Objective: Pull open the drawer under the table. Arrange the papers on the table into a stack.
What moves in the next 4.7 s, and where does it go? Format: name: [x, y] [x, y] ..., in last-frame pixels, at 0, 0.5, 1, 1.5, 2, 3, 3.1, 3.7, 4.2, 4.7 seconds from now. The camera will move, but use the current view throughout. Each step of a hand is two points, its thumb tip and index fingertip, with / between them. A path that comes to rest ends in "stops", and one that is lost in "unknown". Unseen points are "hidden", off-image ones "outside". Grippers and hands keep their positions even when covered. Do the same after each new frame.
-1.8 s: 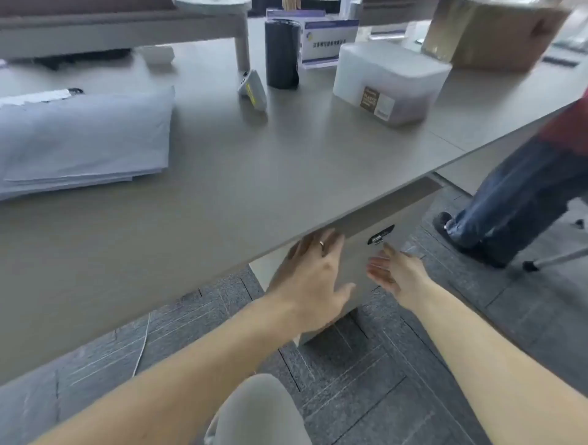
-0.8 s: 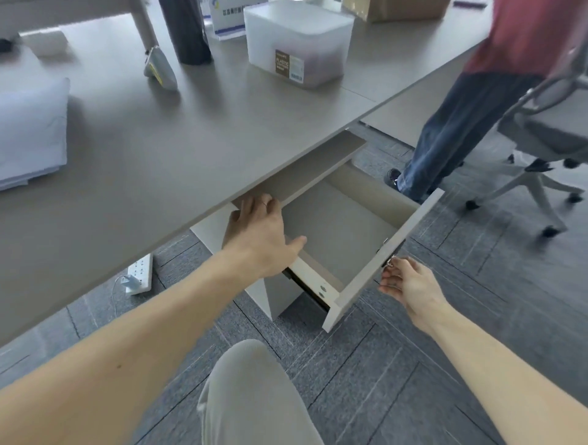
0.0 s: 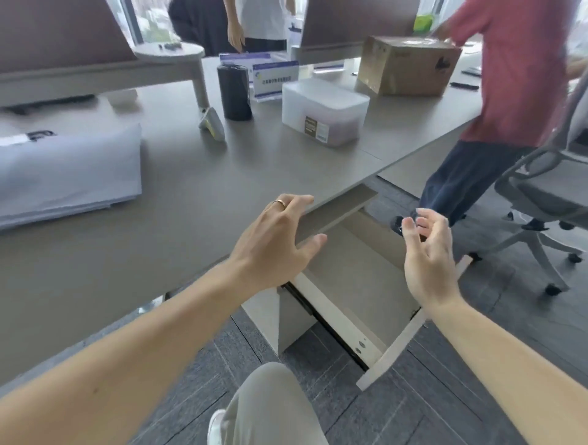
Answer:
stack of white papers: [66, 176] [66, 176] [23, 218] outside outside [15, 190] outside outside outside [1, 184]
left hand: [325, 234]/[313, 196] outside outside outside outside outside outside outside unknown
right hand: [411, 219]/[417, 209] [115, 164]/[142, 164] [92, 194]/[125, 177] [46, 199]/[69, 185] outside/[16, 189] outside outside outside outside outside

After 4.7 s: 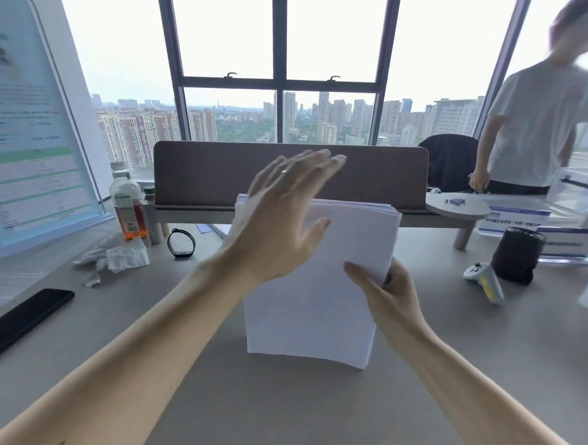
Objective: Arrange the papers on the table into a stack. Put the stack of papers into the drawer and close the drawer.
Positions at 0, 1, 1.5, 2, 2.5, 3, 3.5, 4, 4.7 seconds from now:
stack of white papers: [314, 283] [302, 267] [303, 265] [303, 265] [405, 227] outside outside outside outside
left hand: [330, 215]/[334, 155] [254, 272]/[259, 253] [251, 275]/[263, 256] [254, 279]/[267, 257] [336, 255]/[353, 240] outside outside outside outside
right hand: [349, 268]/[348, 261] [341, 256]/[344, 250] [338, 267]/[332, 252] [342, 284]/[338, 265] [468, 268]/[471, 263] outside unknown

